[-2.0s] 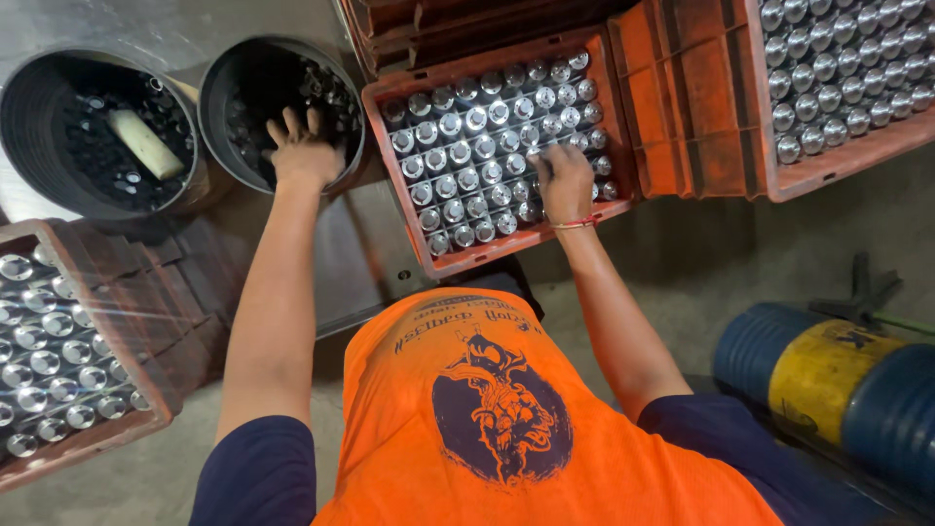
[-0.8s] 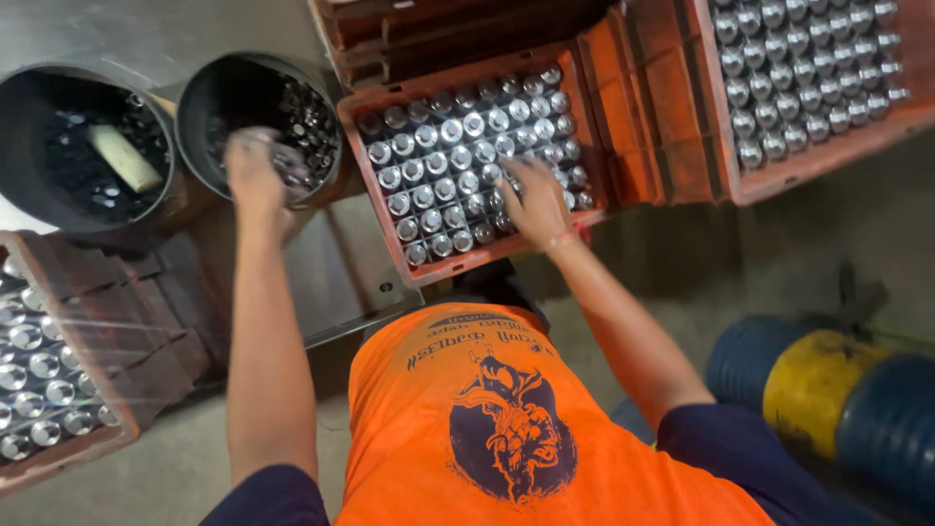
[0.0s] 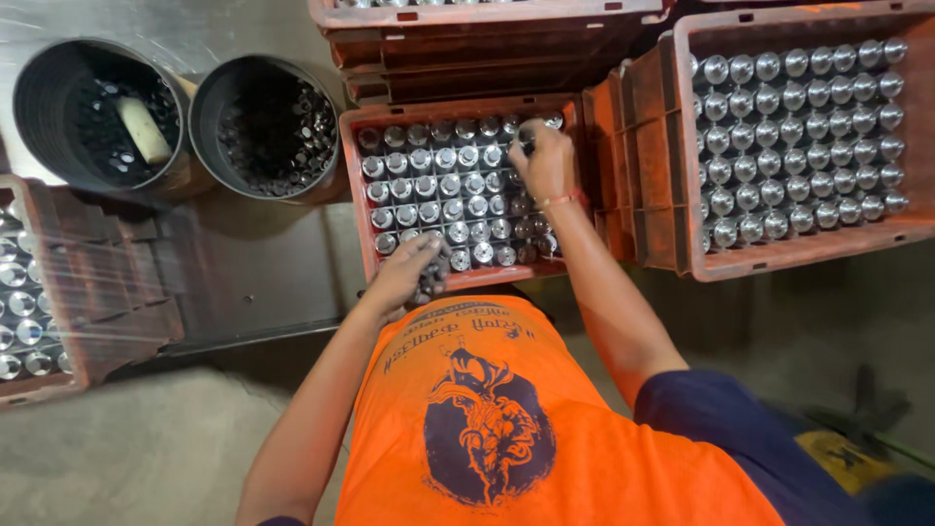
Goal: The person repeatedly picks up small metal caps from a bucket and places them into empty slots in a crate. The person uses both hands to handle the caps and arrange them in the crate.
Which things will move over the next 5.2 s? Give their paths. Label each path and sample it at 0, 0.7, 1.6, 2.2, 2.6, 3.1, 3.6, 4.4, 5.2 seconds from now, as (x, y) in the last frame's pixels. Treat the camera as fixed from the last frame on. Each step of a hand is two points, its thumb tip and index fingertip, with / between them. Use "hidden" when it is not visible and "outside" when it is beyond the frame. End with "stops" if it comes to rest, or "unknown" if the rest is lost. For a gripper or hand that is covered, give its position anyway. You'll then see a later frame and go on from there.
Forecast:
handful of small dark caps: (431, 273) (431, 271) (449, 243) (442, 239) (443, 243) (457, 237) (468, 254) (468, 275) (452, 280)
left hand: (436, 242)/(445, 255) (438, 240)/(452, 248) (452, 215)/(472, 219) (444, 213)/(462, 218) (451, 216)/(465, 227) (473, 210)/(471, 214) (482, 229)/(472, 257) (464, 236)/(477, 277) (466, 257)/(478, 267)
right hand: (509, 134)/(516, 124) (505, 149)/(501, 117) (512, 151)/(514, 127) (516, 121)/(518, 122) (508, 128)/(511, 123) (514, 155)/(512, 134) (465, 254)/(461, 231) (472, 268)/(466, 233) (527, 195)/(516, 174)

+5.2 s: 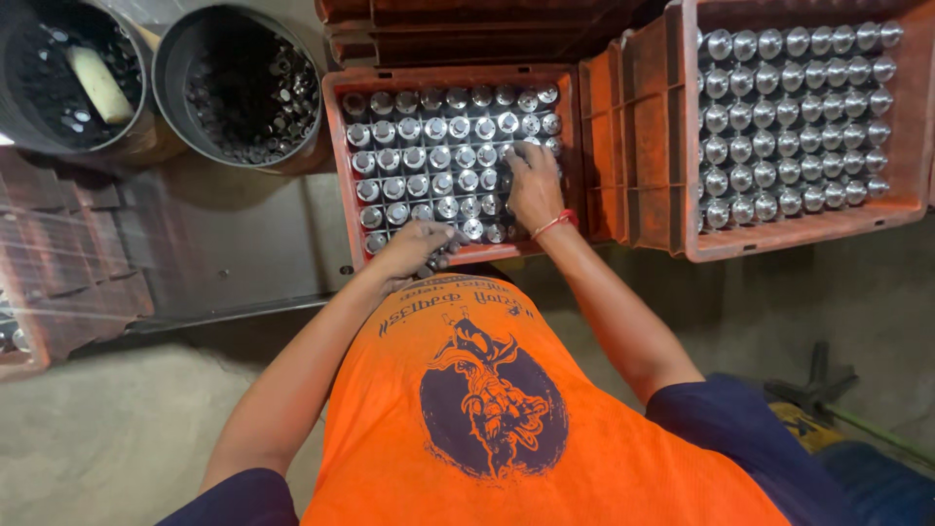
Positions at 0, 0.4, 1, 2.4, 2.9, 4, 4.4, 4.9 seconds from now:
handful of small dark caps: (438, 256) (447, 258) (437, 266) (417, 269) (406, 274) (406, 259) (428, 263) (394, 254)
left hand: (452, 232)/(465, 243) (464, 235)/(469, 244) (454, 249)/(465, 248) (422, 243)/(432, 235) (410, 253)/(422, 258) (418, 222)/(419, 236) (438, 231)/(446, 247) (400, 225)/(404, 238)
right hand: (518, 170)/(507, 147) (504, 177)/(500, 162) (462, 263)/(449, 241) (423, 259)/(416, 241) (455, 223)/(452, 214) (464, 247)/(465, 213) (440, 242)/(445, 230) (476, 250)/(469, 248)

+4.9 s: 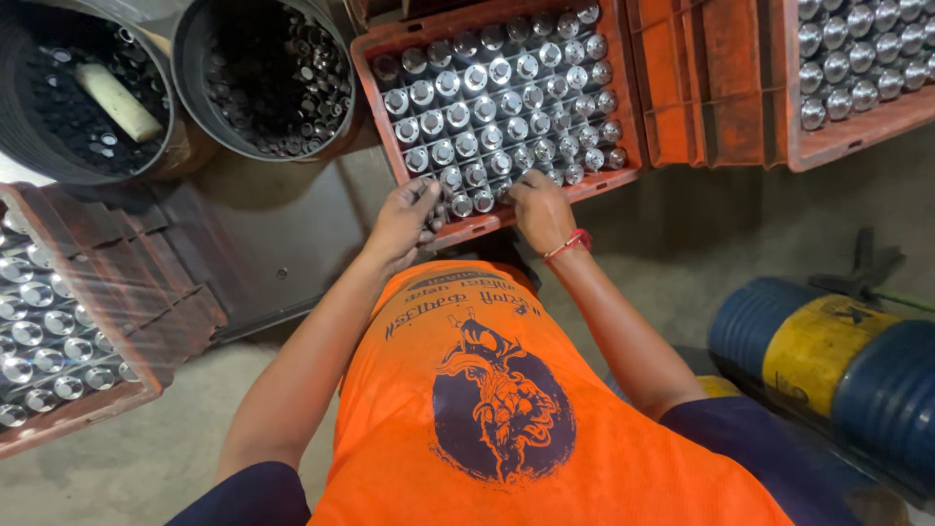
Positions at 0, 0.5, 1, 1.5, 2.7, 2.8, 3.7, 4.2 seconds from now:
handful of small dark caps: (435, 216) (472, 216) (470, 230) (466, 217) (473, 196) (487, 190) (473, 195) (488, 194)
left hand: (437, 186)/(443, 198) (480, 189)/(484, 199) (472, 206)/(489, 213) (466, 179)/(478, 198) (480, 174)/(488, 169) (488, 172)/(496, 165) (476, 168)/(481, 171) (498, 170)/(492, 164)
right hand: (517, 197)/(510, 196) (492, 194)/(489, 182) (543, 176)/(541, 172) (533, 182)/(538, 182) (521, 177)/(515, 155) (514, 179)/(511, 152) (522, 180)/(522, 153) (508, 183)/(505, 171)

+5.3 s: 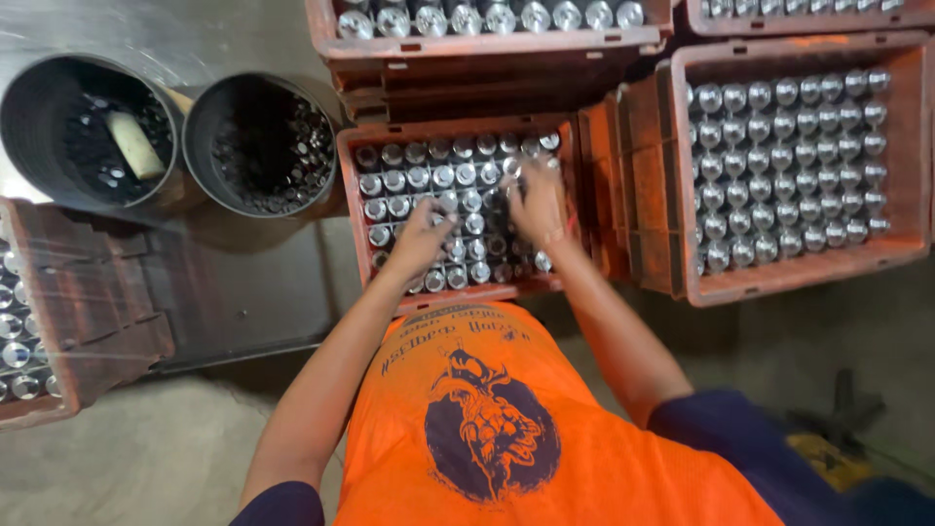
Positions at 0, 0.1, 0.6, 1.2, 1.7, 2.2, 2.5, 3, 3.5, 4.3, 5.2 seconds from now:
handful of small dark caps: (449, 241) (453, 242) (446, 254) (448, 248) (464, 259) (453, 265) (462, 250) (476, 253) (436, 261) (467, 268) (461, 260)
left hand: (455, 218)/(450, 213) (461, 222)/(456, 215) (448, 235)/(463, 233) (458, 216)/(461, 227) (482, 238)/(474, 251) (457, 250)/(468, 247) (471, 229)/(475, 227) (480, 226)/(476, 228) (440, 228)/(444, 243) (475, 242)/(480, 256) (469, 224)/(477, 251)
right hand: (508, 179)/(509, 156) (476, 224)/(474, 207) (547, 135)/(546, 133) (546, 147)/(546, 135) (479, 246)/(485, 238) (531, 173)/(534, 169) (524, 177)/(524, 169) (492, 221)/(491, 218) (559, 164)/(554, 162) (483, 252)/(477, 247) (537, 207)/(535, 192)

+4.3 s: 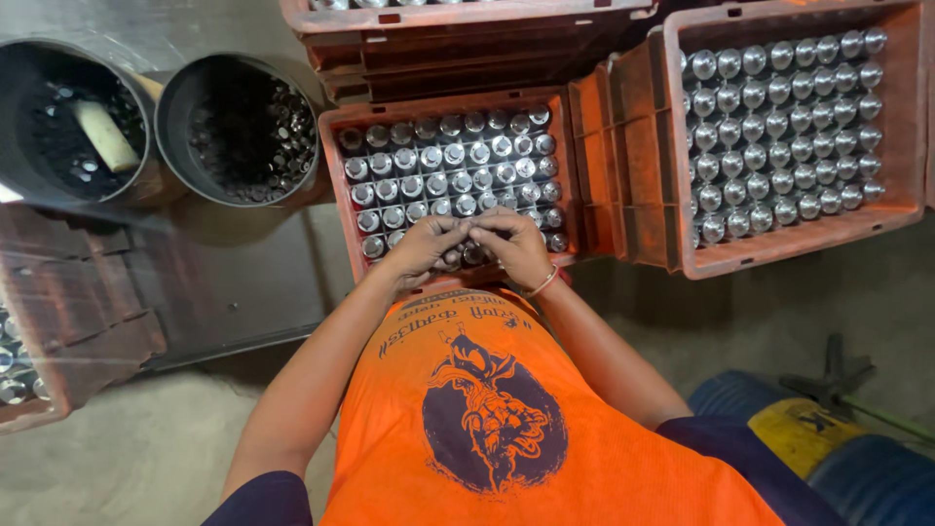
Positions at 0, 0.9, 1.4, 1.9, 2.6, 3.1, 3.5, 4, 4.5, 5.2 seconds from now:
handful of small dark caps: (459, 250) (453, 242) (470, 247) (446, 262) (453, 252) (473, 242) (481, 243) (452, 250) (473, 267) (438, 283)
left hand: (466, 223)/(472, 238) (459, 205)/(469, 232) (477, 212)/(468, 252) (447, 242)/(461, 249) (469, 220)/(475, 235) (484, 226)/(484, 246) (490, 229)/(488, 240) (455, 234)/(465, 238) (473, 253)/(480, 240) (442, 269)/(455, 262)
right hand: (475, 233)/(469, 228) (528, 184)/(526, 170) (487, 231)/(490, 198) (551, 174)/(547, 164) (548, 189)/(547, 159) (501, 218)/(501, 210) (512, 219)/(513, 217) (525, 197)/(525, 199) (491, 260)/(491, 226) (515, 237)/(520, 231)

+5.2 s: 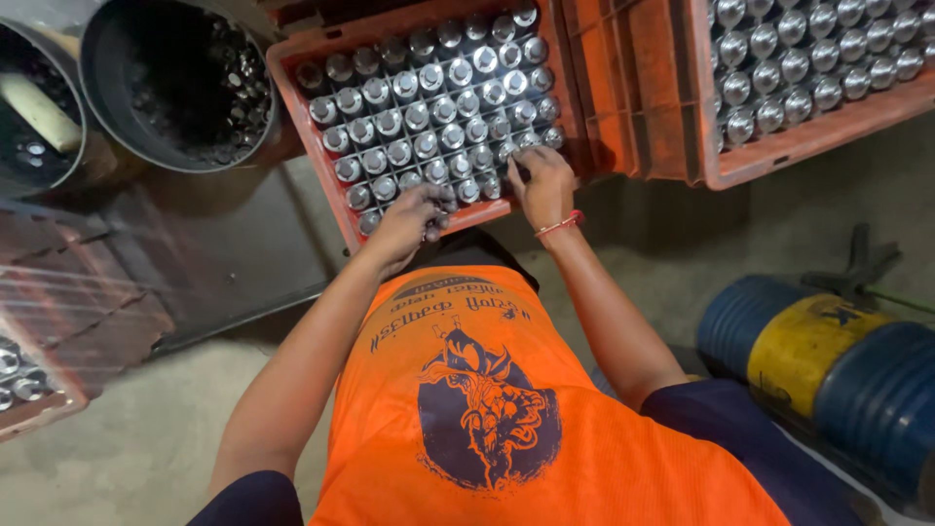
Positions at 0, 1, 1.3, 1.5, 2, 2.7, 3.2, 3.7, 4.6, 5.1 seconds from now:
handful of small dark caps: (435, 222) (465, 226) (460, 217) (437, 212) (441, 210) (462, 219) (444, 200) (473, 191) (460, 200) (496, 179)
left hand: (437, 208)/(450, 198) (470, 200)/(464, 197) (465, 187)/(472, 197) (439, 184)/(448, 195) (447, 187)/(463, 188) (471, 197)/(472, 158) (443, 183)/(459, 181) (473, 192)/(469, 176) (464, 178)/(470, 177) (501, 172)/(517, 160)
right hand: (511, 162)/(516, 154) (470, 210)/(469, 212) (518, 181)/(523, 175) (510, 194)/(510, 190) (519, 172)/(512, 170) (491, 206)/(488, 189) (528, 171)/(531, 143) (484, 186)/(486, 181) (561, 137)/(556, 118) (559, 128)/(555, 116)

